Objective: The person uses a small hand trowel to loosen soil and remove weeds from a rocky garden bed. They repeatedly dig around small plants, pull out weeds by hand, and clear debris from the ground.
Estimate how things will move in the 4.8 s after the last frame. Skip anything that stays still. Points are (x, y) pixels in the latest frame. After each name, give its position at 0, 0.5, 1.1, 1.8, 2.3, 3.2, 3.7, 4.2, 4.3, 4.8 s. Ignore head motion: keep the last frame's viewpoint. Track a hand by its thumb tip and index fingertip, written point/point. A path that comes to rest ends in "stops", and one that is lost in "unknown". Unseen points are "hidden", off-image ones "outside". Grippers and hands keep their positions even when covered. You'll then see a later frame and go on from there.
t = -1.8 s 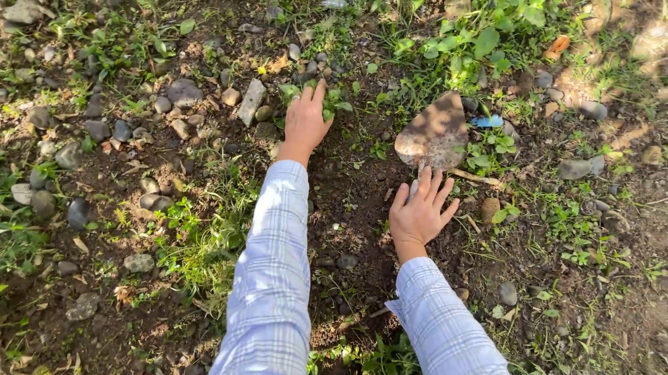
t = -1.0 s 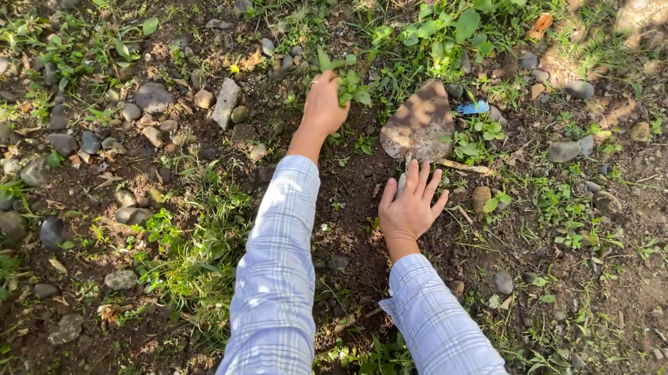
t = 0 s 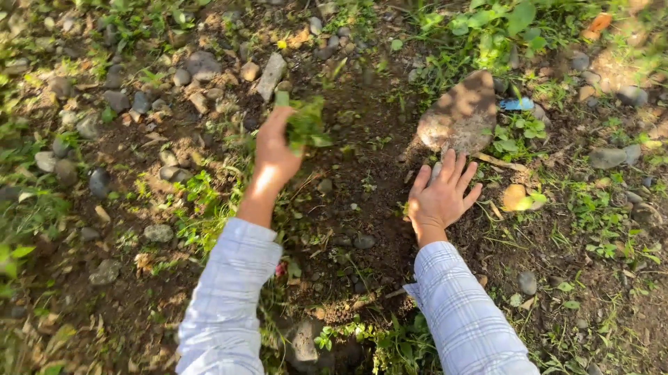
small metal hand trowel: (457, 122) (456, 119) (207, 110) (102, 78) (58, 69) (79, 81) hidden hidden hidden outside
bunch of broad-leaved weeds: (305, 123) (188, 202) hidden hidden hidden hidden hidden hidden hidden hidden
left hand: (303, 141)/(305, 117) (223, 227)/(194, 199) (216, 234)/(193, 192) (175, 247)/(183, 194) (183, 252)/(192, 201) (85, 255)/(88, 250) (5, 330)/outside outside outside (1, 240)/outside
right hand: (427, 165)/(452, 150) (424, 158)/(460, 145) (234, 164)/(245, 151) (113, 109)/(100, 91) (52, 118)/(62, 115) (49, 122)/(78, 121) (79, 123)/(100, 115) (36, 137)/(41, 130) (22, 149)/(14, 144) outside/(4, 171)

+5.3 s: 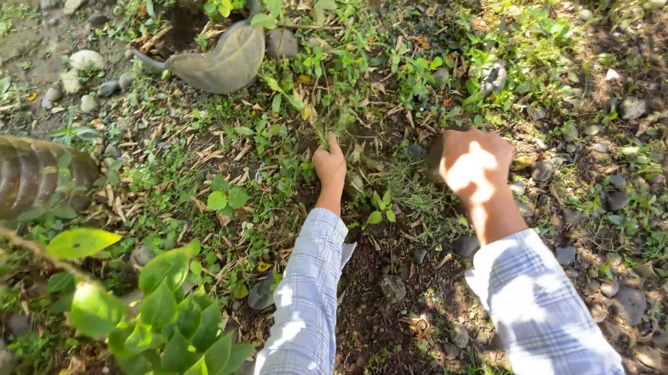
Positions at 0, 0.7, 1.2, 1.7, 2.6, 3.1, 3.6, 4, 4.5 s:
small metal hand trowel: (438, 154) (448, 160) (455, 164) (385, 144) (360, 129) (404, 141) (411, 160) (400, 166) (320, 230)
tuft of long grassy weeds: (326, 117) (296, 147) (288, 168) (327, 181) (345, 186) (352, 193) (327, 169) (344, 234) (150, 270)
left hand: (329, 137)/(336, 151) (315, 153)/(319, 168) (295, 165)/(314, 178) (338, 186)/(335, 193) (350, 182)/(341, 182) (358, 183)/(351, 187) (340, 187)/(334, 181) (329, 251)/(323, 223) (159, 290)/(146, 287)
right hand: (456, 153)/(459, 174) (425, 145)/(426, 154) (461, 189)/(454, 163) (431, 182)/(433, 150) (402, 173)/(394, 148) (428, 197)/(421, 176) (418, 186)/(427, 195) (418, 193)/(423, 195) (322, 272)/(336, 236)

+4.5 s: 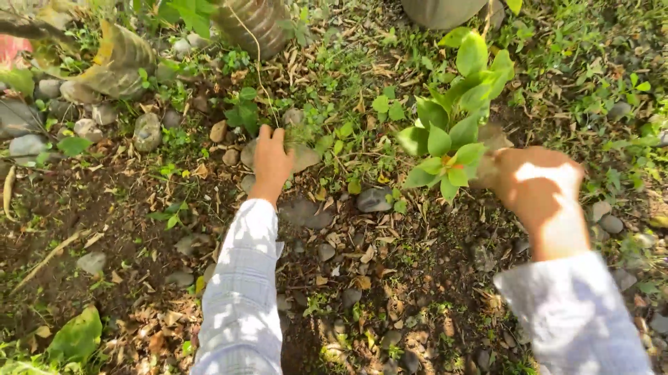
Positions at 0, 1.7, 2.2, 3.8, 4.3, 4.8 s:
small metal hand trowel: (491, 154) (454, 156) hidden hidden (458, 141) (452, 152)
right hand: (474, 188)/(495, 170) (477, 156)/(482, 162) (471, 152)/(470, 159) (471, 149)/(471, 156) (473, 152)/(472, 160) (479, 155)/(472, 154)

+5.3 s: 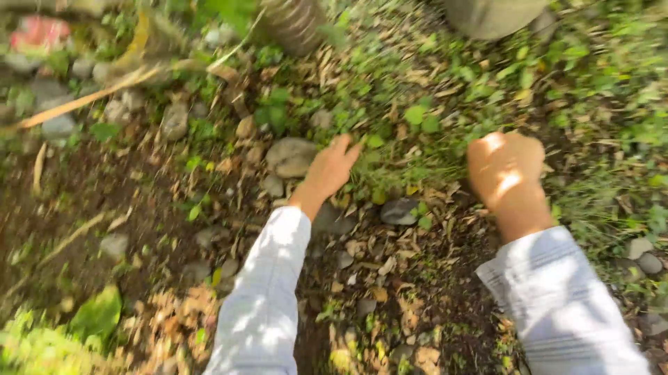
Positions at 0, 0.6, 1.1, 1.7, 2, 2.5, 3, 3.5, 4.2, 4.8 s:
small metal hand trowel: (458, 129) (426, 81) (422, 87) (420, 93) (409, 94) (425, 90) (426, 76) (424, 80) (423, 84) (438, 70)
flat oblong tan stone: (293, 157) (293, 157) (293, 157) (308, 176) (265, 182) (180, 194) (150, 166) stops
long thin dry stick: (104, 94) (165, 176) (312, 238) (237, 195) (226, 204) (205, 218) stops
handful of dark green grass and weeds: hidden hidden (285, 99) (317, 146) (279, 149) (204, 155) (326, 101) (331, 110) (346, 51) (374, 70)
left hand: (343, 159)/(360, 141) (295, 119)/(280, 107) (276, 125)/(281, 115) (300, 168)/(299, 153) (318, 188)/(319, 152) (206, 178)/(199, 161) (319, 115)/(308, 99) (320, 123)/(315, 114) (349, 63)/(327, 51) (385, 84)/(400, 69)
right hand: (496, 168)/(491, 183) (430, 108)/(434, 115) (434, 111)/(435, 119) (433, 116)/(434, 112) (429, 107)/(431, 104) (433, 91)/(440, 89) (434, 108)/(438, 106) (440, 98)/(440, 97) (437, 95)/(435, 91) (443, 100)/(443, 98)

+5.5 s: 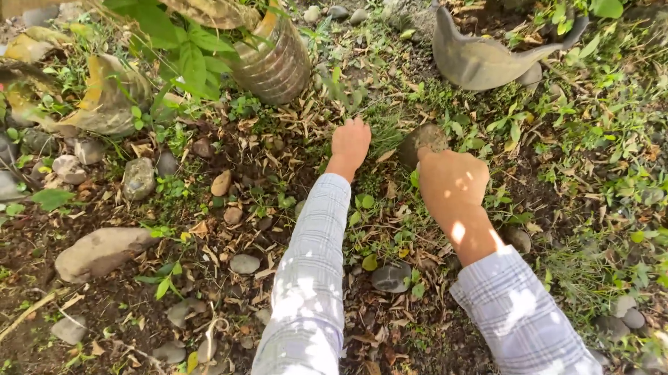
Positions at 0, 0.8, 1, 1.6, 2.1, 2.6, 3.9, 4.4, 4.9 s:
handful of dark green grass and weeds: (378, 130) (373, 124) (341, 107) (318, 146) (338, 182) (354, 213) (293, 154) (340, 167) (333, 149)
left hand: (360, 135)/(359, 136) (358, 135)/(353, 133) (345, 127)/(342, 130) (310, 154)/(302, 147) (347, 159)/(341, 129) (339, 197)/(353, 195) (273, 161)/(271, 162) (335, 170)/(324, 146) (318, 153)/(315, 153)

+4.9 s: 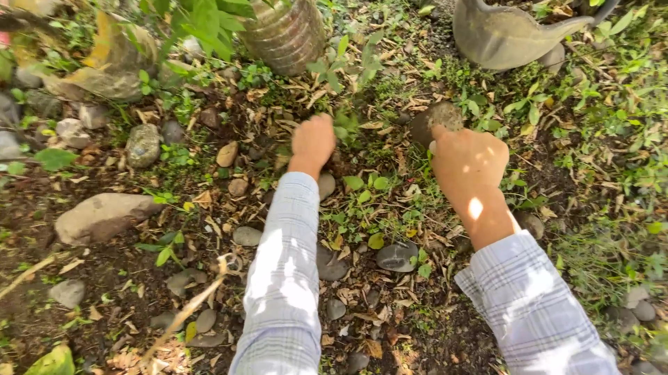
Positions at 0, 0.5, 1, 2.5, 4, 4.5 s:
small metal hand trowel: (435, 125) (436, 132) (435, 126) (436, 118) (418, 131) (334, 112)
handful of dark green grass and weeds: (344, 127) (231, 106) (290, 106) (307, 101) hidden hidden
left hand: (329, 131)/(326, 131) (257, 99)/(258, 114) (292, 124)/(276, 105) (287, 112)/(287, 115) (332, 184)/(337, 180) (334, 180)/(333, 185)
right hand: (446, 153)/(446, 144) (449, 157)/(458, 146) (440, 147)/(456, 153) (445, 146)/(444, 133) (417, 167)/(435, 171) (342, 158)/(364, 161)

